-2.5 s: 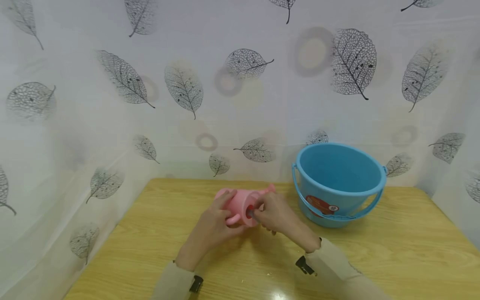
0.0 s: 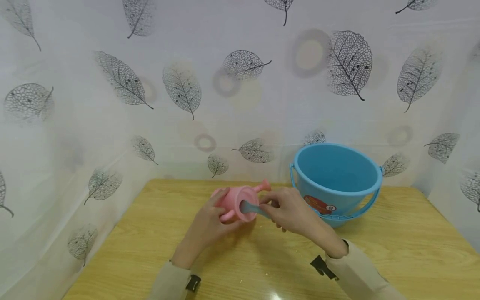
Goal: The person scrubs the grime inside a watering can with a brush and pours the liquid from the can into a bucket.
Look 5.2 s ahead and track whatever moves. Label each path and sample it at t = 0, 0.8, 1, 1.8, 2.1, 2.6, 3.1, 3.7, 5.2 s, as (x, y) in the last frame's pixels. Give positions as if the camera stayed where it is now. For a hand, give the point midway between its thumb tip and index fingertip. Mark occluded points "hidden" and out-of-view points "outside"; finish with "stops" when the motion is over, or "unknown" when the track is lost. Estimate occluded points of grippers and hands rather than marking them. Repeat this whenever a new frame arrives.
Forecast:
small blue brush: (260, 211) (261, 209) (262, 210) (264, 210) (266, 210) (268, 213) (276, 211) (286, 217) (274, 228)
right hand: (258, 208) (263, 210) (264, 211) (269, 212) (274, 213) (280, 217) (290, 216) (297, 223) (280, 245)

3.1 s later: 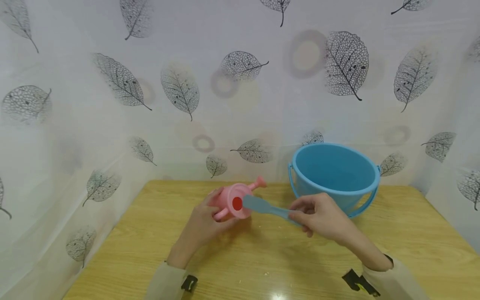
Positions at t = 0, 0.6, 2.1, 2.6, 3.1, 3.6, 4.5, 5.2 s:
small blue brush: (275, 211) (284, 217) (273, 228) (269, 227) (269, 228) stops
left hand: (230, 222) (228, 220) (224, 221) (224, 220) (224, 220) (225, 221) (226, 207) (226, 210)
right hand: (288, 215) (295, 222) (279, 245) (278, 252) (270, 248) (308, 197) (376, 170) (374, 170)

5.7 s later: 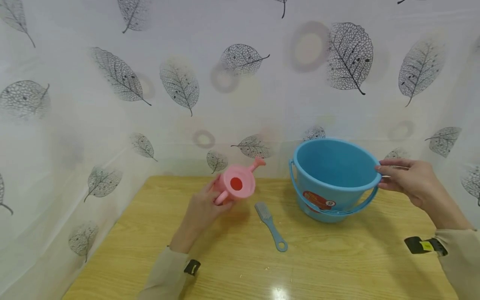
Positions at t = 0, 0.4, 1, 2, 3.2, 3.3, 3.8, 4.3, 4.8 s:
pink watering can: (235, 183) (244, 167) (261, 153) (286, 142) (303, 142) (304, 143) (306, 145) (308, 143) (313, 141)
left hand: (231, 195) (238, 187) (256, 172) (293, 155) (309, 151) (308, 151) (310, 159) (313, 166) (313, 165)

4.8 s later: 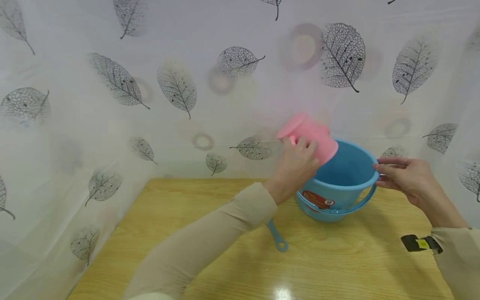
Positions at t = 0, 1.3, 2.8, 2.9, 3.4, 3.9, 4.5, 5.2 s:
pink watering can: (309, 140) (326, 132) (303, 136) (301, 136) (296, 140) (286, 147) (277, 149) (268, 160)
left hand: (310, 164) (321, 152) (315, 159) (314, 158) (307, 163) (294, 170) (281, 169) (266, 179)

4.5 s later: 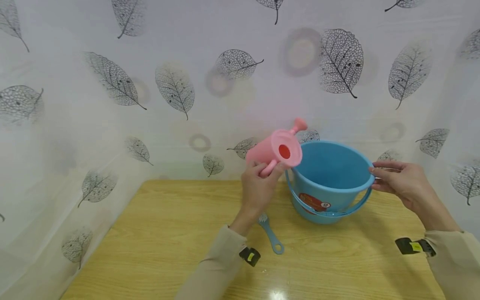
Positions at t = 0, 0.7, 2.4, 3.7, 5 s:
pink watering can: (275, 152) (266, 163) (228, 191) (220, 203) (219, 197)
left hand: (279, 173) (264, 182) (223, 190) (207, 200) (208, 197)

